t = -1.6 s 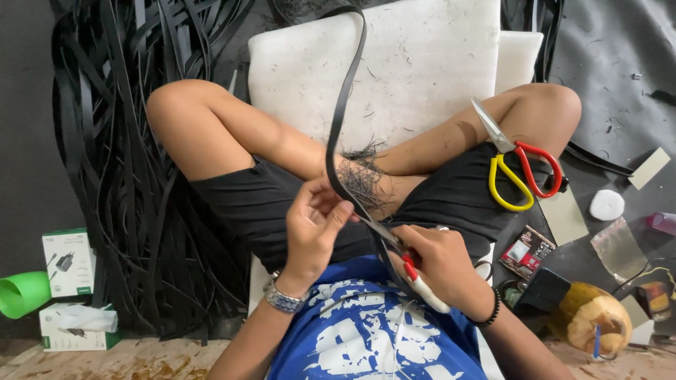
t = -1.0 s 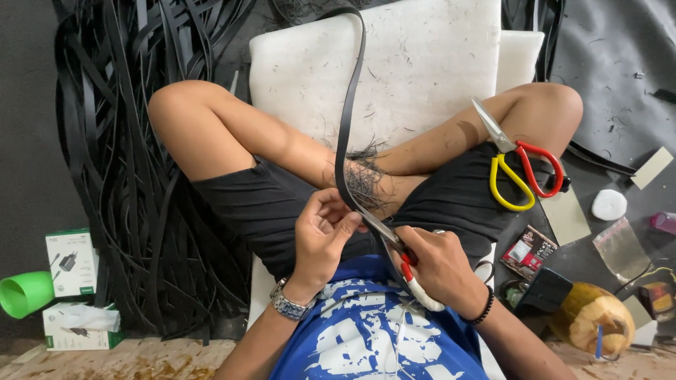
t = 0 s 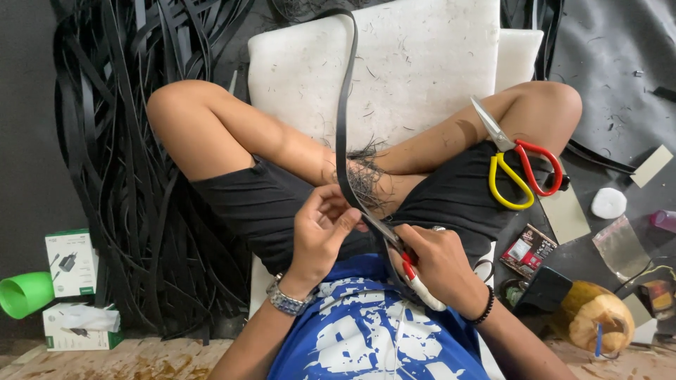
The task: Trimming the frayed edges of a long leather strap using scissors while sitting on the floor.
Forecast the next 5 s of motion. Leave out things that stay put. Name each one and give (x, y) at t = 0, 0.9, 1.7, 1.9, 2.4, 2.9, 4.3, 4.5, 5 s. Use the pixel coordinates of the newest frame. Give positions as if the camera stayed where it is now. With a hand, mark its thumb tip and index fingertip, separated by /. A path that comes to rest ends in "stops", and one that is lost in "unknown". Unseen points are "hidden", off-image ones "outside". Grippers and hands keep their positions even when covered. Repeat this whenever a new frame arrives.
long black leather strap: (341, 164) (350, 175) (339, 175) (339, 179) (344, 184) (346, 189) (340, 185) (342, 188) (347, 193)
left hand: (357, 211)/(349, 190) (366, 220)/(358, 200) (355, 210)/(350, 192) (355, 209)/(349, 193) (360, 214)/(354, 195) (364, 219)/(356, 199) (359, 210)/(346, 189) (358, 212)/(349, 194) (366, 221)/(359, 206)

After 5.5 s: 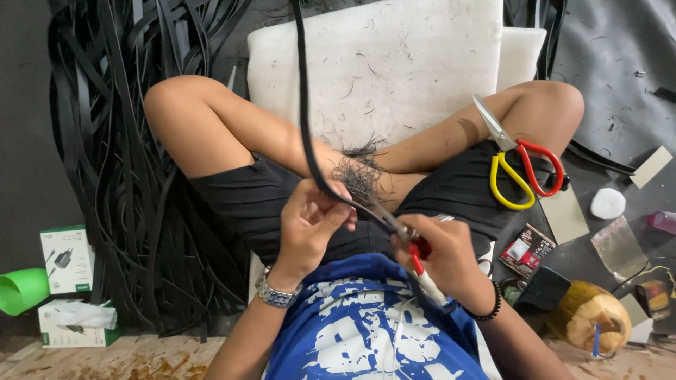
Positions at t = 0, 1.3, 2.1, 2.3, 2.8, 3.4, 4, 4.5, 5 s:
long black leather strap: (327, 191) (331, 257) (355, 257) (359, 239) (411, 166) (336, 38) (288, 45) (304, 48) (292, 53)
red and white handled scissors: (411, 246) (399, 227) (405, 237) (418, 229) (462, 154) outside (401, 227) (400, 234) (394, 252)
left hand: (349, 207)/(340, 189) (344, 213)/(362, 216) (224, 165)/(252, 160) (187, 153)/(207, 160) (133, 186)/(152, 172) (285, 207)/(281, 181) (327, 198)/(319, 139) (356, 210)/(343, 180) (348, 211)/(332, 183)
right hand: (391, 246)/(393, 229) (376, 215)/(371, 223) (381, 233)/(387, 231) (392, 225)/(398, 223) (446, 137)/(444, 149) outside/(380, 4) (374, 225)/(374, 212) (378, 225)/(377, 216) (376, 251)/(380, 231)

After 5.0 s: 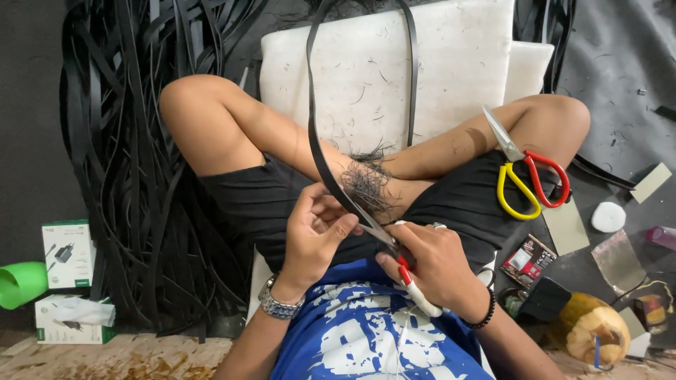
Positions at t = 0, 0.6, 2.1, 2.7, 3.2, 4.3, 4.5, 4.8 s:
long black leather strap: (309, 58) (308, 61) (314, 59) (312, 61) (328, 69) (295, 74) (305, 78) (310, 83)
red and white handled scissors: (399, 259) (400, 260) (427, 248) (403, 257) (404, 255) (418, 257) (404, 255) (404, 254)
left hand: (356, 216)/(341, 187) (358, 222)/(341, 186) (345, 199)/(331, 165) (363, 219)/(347, 185) (374, 227)/(361, 190) (338, 197)/(319, 162) (352, 208)/(332, 173) (355, 210)/(337, 176)
right hand: (382, 257)/(386, 237) (389, 259)/(388, 248) (402, 245)/(403, 247) (390, 254)/(391, 247) (392, 250)/(395, 245) (397, 256)/(401, 246) (390, 252)/(395, 244) (389, 250)/(397, 246)

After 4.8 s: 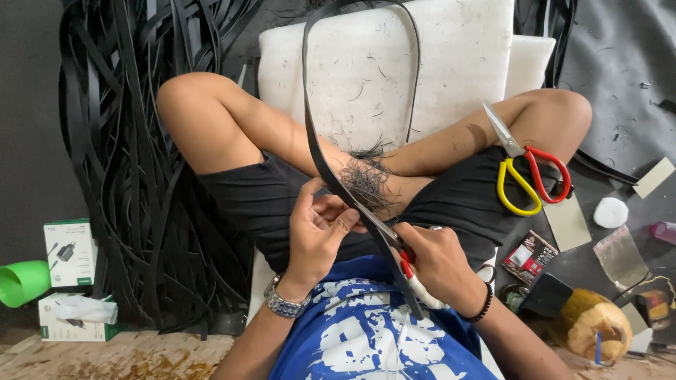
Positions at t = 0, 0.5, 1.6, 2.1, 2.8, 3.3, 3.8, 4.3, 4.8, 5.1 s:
long black leather strap: (305, 84) (324, 92) (309, 99) (315, 106) (316, 109) (327, 117) (313, 122) (305, 129) (322, 133) (325, 136)
red and white handled scissors: (402, 253) (403, 249) (431, 244) (405, 252) (404, 253) (403, 249) (422, 244) (433, 258) (407, 256) (406, 254)
left hand: (353, 211)/(335, 176) (366, 220)/(349, 182) (346, 196)/(330, 164) (362, 212)/(343, 181) (359, 215)/(341, 183) (369, 222)/(351, 189) (366, 215)/(345, 182) (347, 194)/(329, 169) (363, 212)/(346, 187) (361, 213)/(345, 188)
right hand: (388, 250)/(396, 246) (389, 243)/(401, 243) (404, 240)/(409, 255) (391, 246)/(402, 244) (394, 248)/(399, 242) (391, 243)/(398, 242) (397, 239)/(400, 245) (414, 260)/(423, 256) (396, 248)/(403, 247) (401, 247)/(402, 244)

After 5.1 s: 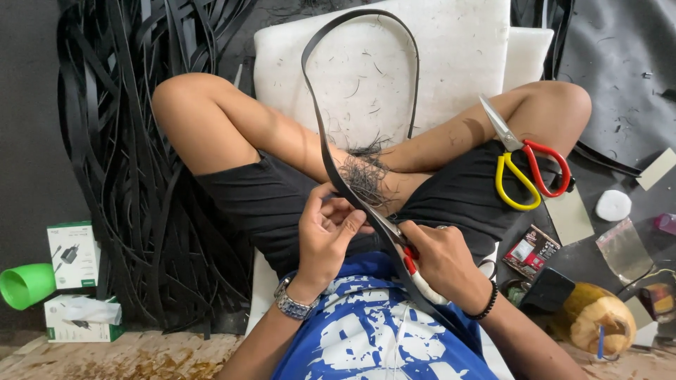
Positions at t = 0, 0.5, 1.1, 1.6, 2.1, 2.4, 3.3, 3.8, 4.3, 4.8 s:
long black leather strap: (322, 135) (334, 142) (320, 140) (300, 147) (328, 158) (332, 164) (328, 168) (340, 173) (348, 175) (323, 175)
red and white handled scissors: (406, 252) (405, 249) (424, 237) (449, 238) (418, 252) (412, 255) (409, 258) (410, 254) (418, 252) (409, 256)
left hand: (360, 211)/(343, 187) (369, 218)/(351, 189) (365, 205)/(344, 176) (318, 164)/(298, 137) (365, 212)/(347, 185) (368, 217)/(351, 190) (363, 219)/(345, 192) (370, 224)/(355, 197) (367, 216)/(358, 190) (349, 204)/(334, 181)
right hand: (401, 245)/(402, 242) (394, 242)/(404, 242) (397, 231)/(406, 242) (421, 237)/(427, 254) (407, 249)/(412, 244) (400, 248)/(406, 247) (400, 249)/(407, 251) (399, 246)/(407, 248) (391, 244)/(404, 257) (397, 250)/(400, 239)

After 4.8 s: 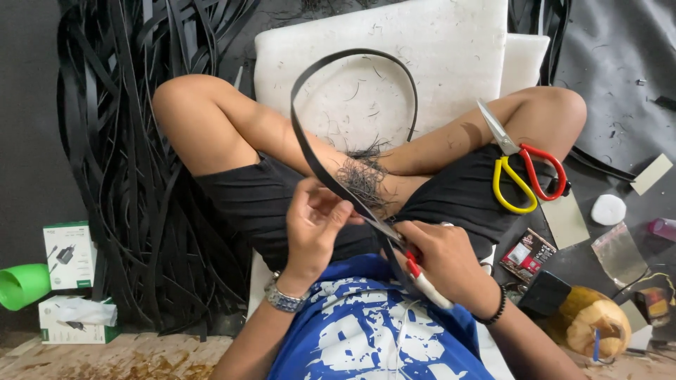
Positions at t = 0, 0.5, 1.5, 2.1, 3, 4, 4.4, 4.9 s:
long black leather strap: (322, 174) (332, 178) (320, 181) (331, 184) (342, 188) (333, 189) (333, 191) (343, 194)
red and white handled scissors: (408, 255) (405, 252) (427, 249) (401, 251) stops
left hand: (348, 203)/(333, 181) (362, 216)/(347, 190) (330, 193)/(315, 166) (355, 210)/(339, 183) (369, 224)/(352, 192) (349, 207)/(336, 188) (350, 210)/(338, 192) (361, 220)/(347, 187)
right hand: (396, 250)/(399, 239) (393, 247)/(402, 244) (405, 249)/(411, 256) (390, 245)/(394, 241) (392, 244)/(399, 241) (388, 248)/(395, 240) (391, 247)/(393, 248) (389, 244)/(397, 243)

